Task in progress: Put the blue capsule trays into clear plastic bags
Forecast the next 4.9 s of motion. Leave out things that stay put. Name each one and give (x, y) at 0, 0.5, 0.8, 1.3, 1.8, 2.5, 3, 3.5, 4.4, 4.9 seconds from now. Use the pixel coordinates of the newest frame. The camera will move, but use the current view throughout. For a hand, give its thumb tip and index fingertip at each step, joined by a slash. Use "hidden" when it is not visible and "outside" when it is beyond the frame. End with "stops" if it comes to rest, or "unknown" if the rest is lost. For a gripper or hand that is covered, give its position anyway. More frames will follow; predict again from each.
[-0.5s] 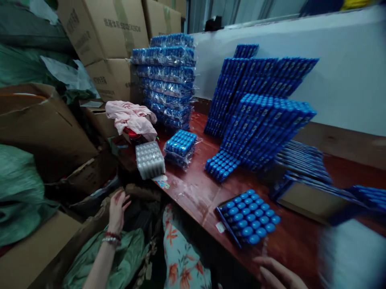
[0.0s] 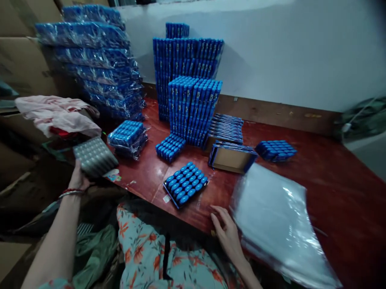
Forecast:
tray of blue capsules: (186, 184) (184, 183) (190, 194) (186, 195) (187, 196) (192, 197) stops
clear plastic bag: (277, 221) (277, 221) (277, 221) (277, 221) (277, 221) (277, 221) (268, 208) (275, 210) (209, 177) (194, 121)
right hand: (214, 213)/(210, 207) (204, 172)/(207, 168) (206, 180)/(200, 174) (204, 225)/(207, 206) (268, 268)/(259, 267) (260, 218)/(264, 212) (256, 200)/(257, 209) (283, 214)/(281, 198) (228, 175)/(227, 179) (225, 127)/(221, 122)

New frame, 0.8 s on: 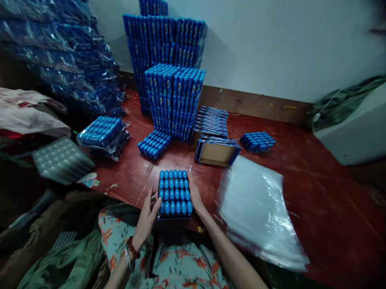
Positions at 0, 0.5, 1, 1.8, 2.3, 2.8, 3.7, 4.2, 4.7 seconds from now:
clear plastic bag: (259, 209) (259, 209) (259, 209) (259, 209) (249, 202) (256, 205) (190, 180) (171, 118) (175, 164)
left hand: (159, 199)/(153, 188) (168, 199)/(152, 188) (168, 181)/(159, 170) (165, 196)/(155, 186) (193, 208)/(191, 185) (227, 199)/(228, 203) (186, 165)/(181, 171) (133, 120)/(132, 120) (163, 178)/(166, 179)
right hand: (191, 178)/(186, 171) (190, 223)/(193, 204) (249, 260)/(241, 258) (243, 210)/(246, 204) (238, 195)/(239, 203) (262, 210)/(261, 193) (210, 175)/(209, 180) (206, 124)/(202, 118) (188, 177)/(187, 179)

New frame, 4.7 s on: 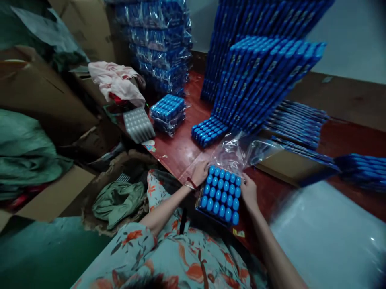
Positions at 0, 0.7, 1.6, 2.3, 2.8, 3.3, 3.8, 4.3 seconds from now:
tray of blue capsules: (221, 195) (218, 220) (225, 214) (219, 209) (233, 192) (239, 169) (240, 166) (246, 162)
clear plastic bag: (228, 157) (230, 167) (235, 171) (222, 197) (229, 186) (239, 156) (239, 151) (244, 156)
left hand: (209, 166)/(212, 168) (205, 182)/(206, 185) (206, 181)/(205, 185) (191, 224)/(194, 213) (201, 185)/(202, 190) (225, 136)/(222, 137) (222, 124)/(227, 129) (219, 135)/(224, 141)
right hand: (239, 176)/(235, 177) (240, 190)/(237, 190) (249, 194)/(247, 201) (239, 248)/(236, 235) (262, 215)/(254, 217) (297, 144)/(284, 147) (301, 127)/(291, 133) (308, 139)/(293, 146)

